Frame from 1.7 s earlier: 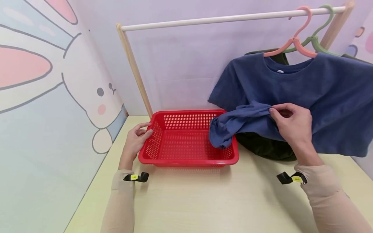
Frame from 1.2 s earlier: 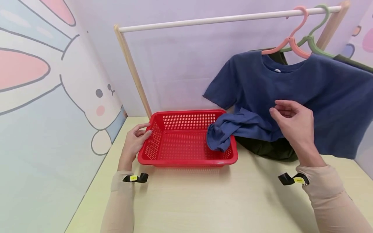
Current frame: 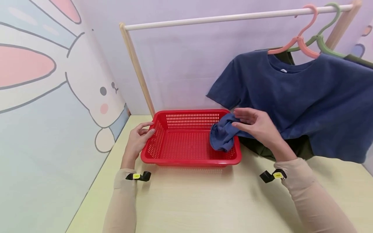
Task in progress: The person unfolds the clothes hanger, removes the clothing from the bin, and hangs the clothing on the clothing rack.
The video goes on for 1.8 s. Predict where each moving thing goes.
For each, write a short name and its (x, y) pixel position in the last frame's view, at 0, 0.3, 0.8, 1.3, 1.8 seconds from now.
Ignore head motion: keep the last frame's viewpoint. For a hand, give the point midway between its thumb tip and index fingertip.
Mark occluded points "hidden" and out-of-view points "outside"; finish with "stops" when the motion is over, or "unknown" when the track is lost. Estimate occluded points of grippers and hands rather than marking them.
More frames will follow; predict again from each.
right hand: (235, 118) (233, 125) (234, 127) (235, 129) unknown

